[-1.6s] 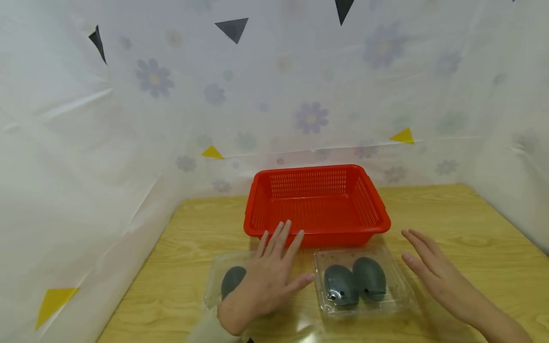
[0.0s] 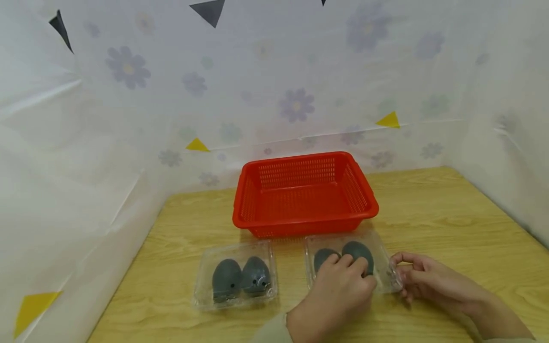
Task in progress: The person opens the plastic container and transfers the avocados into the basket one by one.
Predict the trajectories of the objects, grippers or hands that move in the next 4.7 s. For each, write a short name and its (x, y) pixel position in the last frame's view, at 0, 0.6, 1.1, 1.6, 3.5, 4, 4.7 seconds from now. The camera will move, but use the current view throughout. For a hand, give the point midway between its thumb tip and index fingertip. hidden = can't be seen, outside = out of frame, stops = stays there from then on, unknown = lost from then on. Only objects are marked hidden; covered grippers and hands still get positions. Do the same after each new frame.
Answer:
left hand: (368, 284) (378, 276) (386, 273) (379, 277) (398, 265) (375, 263) (363, 264)
right hand: (399, 271) (402, 271) (401, 268) (398, 269) (392, 268) (395, 266) (390, 257)

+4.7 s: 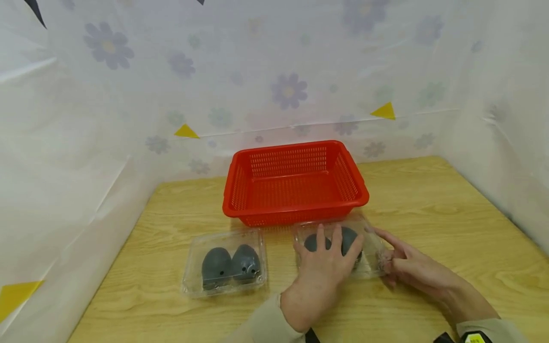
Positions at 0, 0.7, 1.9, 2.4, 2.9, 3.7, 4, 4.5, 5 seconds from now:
clear plastic clamshell container: (338, 249) (339, 248) (335, 253) (334, 253) (330, 254) stops
dark green avocado: (349, 244) (349, 244) (349, 244) (349, 244) (349, 244) (349, 244) (349, 244) (330, 265) (329, 269)
left hand: (352, 252) (317, 216) (299, 213) (310, 243) (319, 270) stops
right hand: (378, 245) (379, 248) (374, 254) (372, 251) (368, 253) (352, 244) (342, 259) (344, 268) (336, 273)

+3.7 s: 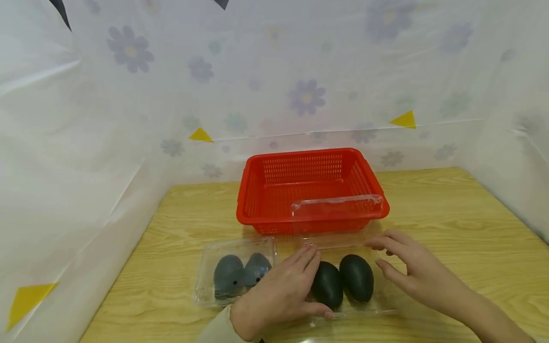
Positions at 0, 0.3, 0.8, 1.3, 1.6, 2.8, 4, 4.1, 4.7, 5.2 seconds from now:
dark green avocado: (357, 278) (357, 278) (357, 280) (357, 284) (358, 285) (372, 274) (393, 242) (393, 239) (389, 207) (385, 180)
right hand: (372, 257) (361, 272) (362, 282) (354, 287) (356, 289) (368, 277) (386, 244) (387, 239) (388, 208) (383, 181)

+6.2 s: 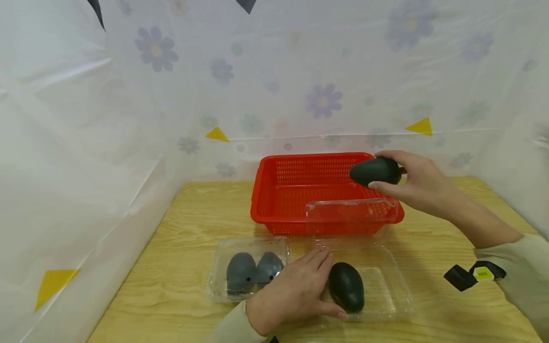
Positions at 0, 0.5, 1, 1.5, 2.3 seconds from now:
dark green avocado: (376, 172) (371, 178) (369, 180) (369, 186) hidden
right hand: (376, 173) (370, 179) (370, 181) (368, 189) unknown

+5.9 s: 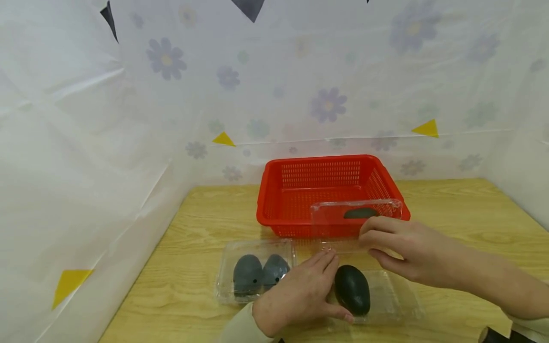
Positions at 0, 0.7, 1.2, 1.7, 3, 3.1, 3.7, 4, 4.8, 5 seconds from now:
dark green avocado: (353, 290) (353, 290) (352, 289) (355, 288) (363, 292) (363, 292) (363, 293) (368, 288) (380, 264) (385, 257)
right hand: (366, 257) (361, 288) (363, 293) (363, 292) (363, 295) (362, 296) (360, 296) (365, 291) (376, 268) (380, 260)

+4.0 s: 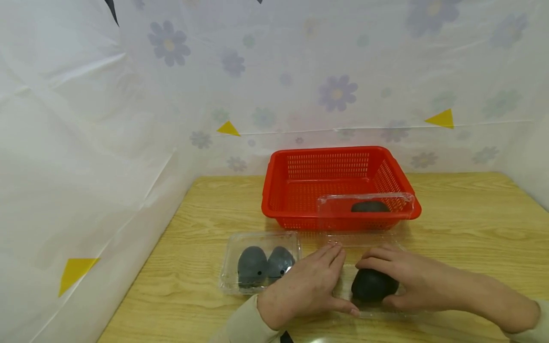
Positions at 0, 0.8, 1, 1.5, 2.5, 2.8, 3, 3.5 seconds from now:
dark green avocado: (375, 284) (389, 261) (395, 254) (398, 231) (387, 177) (388, 171) (386, 171) hidden
right hand: (371, 287) (385, 265) (389, 257) (394, 234) (386, 180) (385, 173) (385, 173) unknown

